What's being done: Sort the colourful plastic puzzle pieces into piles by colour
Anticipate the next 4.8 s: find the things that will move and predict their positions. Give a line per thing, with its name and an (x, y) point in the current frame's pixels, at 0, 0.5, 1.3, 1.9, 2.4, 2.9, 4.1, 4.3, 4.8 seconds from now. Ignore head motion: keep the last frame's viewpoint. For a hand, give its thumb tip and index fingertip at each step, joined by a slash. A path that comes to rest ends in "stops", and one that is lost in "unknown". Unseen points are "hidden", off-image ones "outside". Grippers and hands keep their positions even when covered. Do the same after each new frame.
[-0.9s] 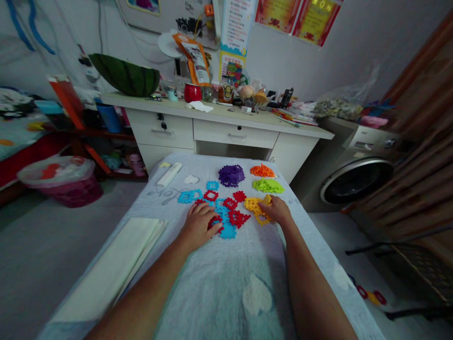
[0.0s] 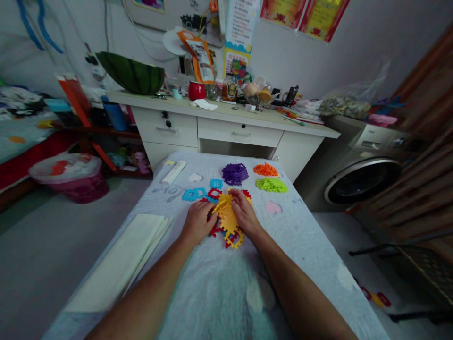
yellow puzzle pieces: (228, 216) (224, 220) (221, 223) (220, 223) hidden hidden hidden hidden hidden
lime green puzzle pieces: (272, 185) (272, 185) (272, 185) (272, 185) (266, 183) hidden (213, 207) stops
red and blue puzzle pieces: (211, 211) (212, 214) (214, 224) (220, 218) stops
left hand: (216, 213)/(216, 212) (215, 211)/(215, 203) (200, 202)/(199, 207) (206, 203)/(206, 199) (206, 205)/(206, 202) (206, 205)/(207, 203) (215, 211)/(212, 202) (215, 211)/(212, 205) (204, 201)/(204, 203)
right hand: (233, 203)/(229, 193) (220, 217)/(219, 204) (228, 217)/(223, 206) (231, 204)/(232, 199) (267, 180)/(274, 176) unknown

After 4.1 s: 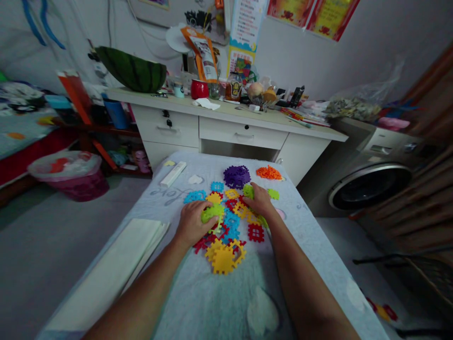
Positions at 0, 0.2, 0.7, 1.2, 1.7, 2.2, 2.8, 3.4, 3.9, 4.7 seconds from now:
lime green puzzle pieces: (214, 213) (214, 215) (213, 217) (214, 216) (220, 217) (204, 209) hidden hidden hidden hidden
left hand: (215, 217)/(213, 208) (215, 217)/(212, 210) (204, 206)/(203, 209) (217, 224)/(213, 211) (203, 207)/(201, 205) (187, 201)/(185, 193) (192, 205)/(195, 196) (210, 215)/(215, 208) (206, 215)/(203, 205) (219, 226)/(216, 228)
right hand: (245, 198)/(250, 184) (247, 202)/(249, 191) (250, 205)/(247, 193) (249, 202)/(250, 197) (237, 211)/(228, 203) (236, 213)/(228, 214) (223, 214)/(218, 210) (228, 209)/(222, 207) (239, 228)/(236, 223) (244, 205)/(237, 207)

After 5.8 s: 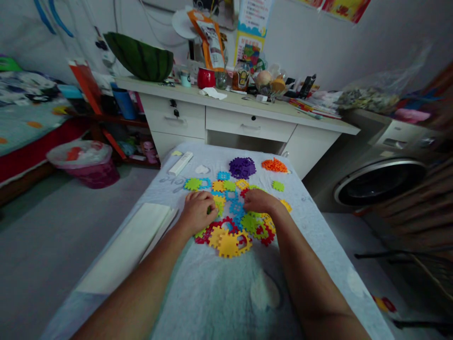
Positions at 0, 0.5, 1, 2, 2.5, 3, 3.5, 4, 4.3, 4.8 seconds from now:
purple puzzle pieces: (242, 167) (242, 167) (241, 167) (237, 171) (230, 205) (227, 210) stops
left hand: (216, 210)/(214, 212) (202, 197)/(204, 194) (210, 201)/(211, 195) (210, 199)/(212, 196) (211, 194)/(212, 194) (212, 199)/(212, 195) (210, 193)/(212, 192) (214, 196)/(213, 194) stops
right hand: (248, 207)/(248, 210) (244, 215)/(250, 218) (248, 173)/(251, 165) (238, 175)/(240, 163) (234, 175)/(236, 168) (230, 177)/(227, 170) (236, 177)/(232, 175) (238, 170)/(240, 163) (247, 170)/(246, 168) (234, 207)/(230, 190)

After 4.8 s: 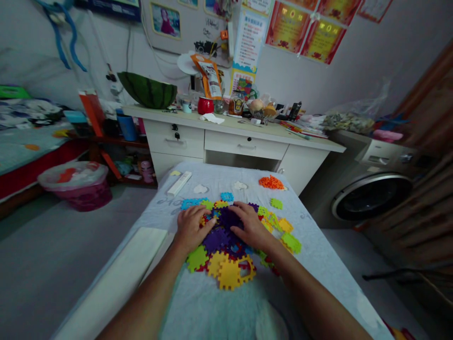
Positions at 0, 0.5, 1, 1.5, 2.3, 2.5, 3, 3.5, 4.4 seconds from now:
purple puzzle pieces: (225, 229) (236, 229) (234, 224) (232, 226) (233, 235) (236, 232) (236, 237) (238, 239) (240, 237)
left hand: (214, 219)/(212, 214) (223, 235)/(220, 231) (207, 210)/(204, 217) (211, 217)/(213, 210) (224, 234)/(228, 228) (232, 243)/(235, 239) (219, 226)/(215, 225) (224, 232)/(220, 238) (229, 243)/(229, 237)
right hand: (234, 228)/(229, 210) (259, 234)/(252, 225) (246, 242)/(243, 237) (251, 227)/(249, 221) (245, 243)/(236, 239) (242, 242)/(236, 233) (257, 230)/(257, 232) (255, 228)/(257, 219) (259, 227)/(260, 218)

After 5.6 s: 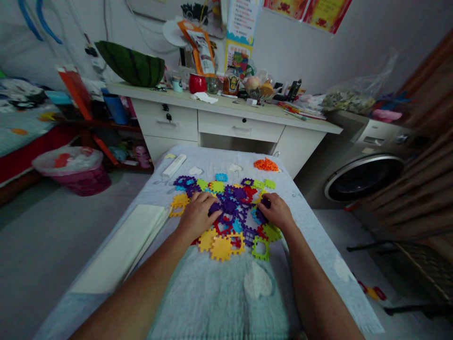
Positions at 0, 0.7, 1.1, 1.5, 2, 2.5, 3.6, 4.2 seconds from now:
left hand: (219, 211)/(218, 204) (209, 215)/(211, 209) (203, 240)/(210, 223) (200, 229)/(198, 221) (223, 228)/(224, 217) (235, 219)/(234, 216) (202, 253)/(203, 252) (215, 256)/(215, 223)
right hand: (260, 203)/(261, 198) (271, 197)/(269, 186) (260, 205)/(256, 203) (257, 211)/(251, 197) (260, 203)/(253, 199) (253, 208)/(249, 199) (250, 208)/(248, 211) (278, 196)/(275, 193)

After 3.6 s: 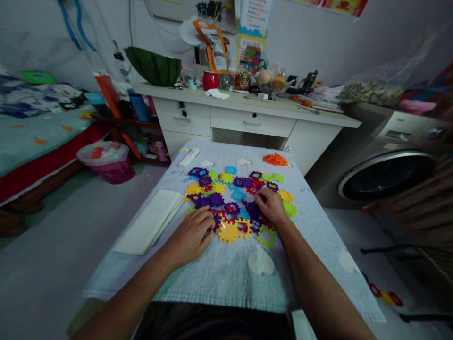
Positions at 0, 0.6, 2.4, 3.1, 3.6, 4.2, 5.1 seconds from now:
orange puzzle pieces: (275, 160) (275, 160) (272, 157) (270, 160) (252, 175) (245, 197) (245, 197)
left hand: (212, 231)/(213, 230) (223, 236)/(224, 209) (214, 195)/(212, 186) stops
right hand: (256, 197)/(254, 200) (285, 188)/(281, 185) (271, 157)/(286, 153) (266, 163)/(273, 157) (252, 174)/(246, 166) (262, 163)/(274, 153) (263, 159)/(267, 157)

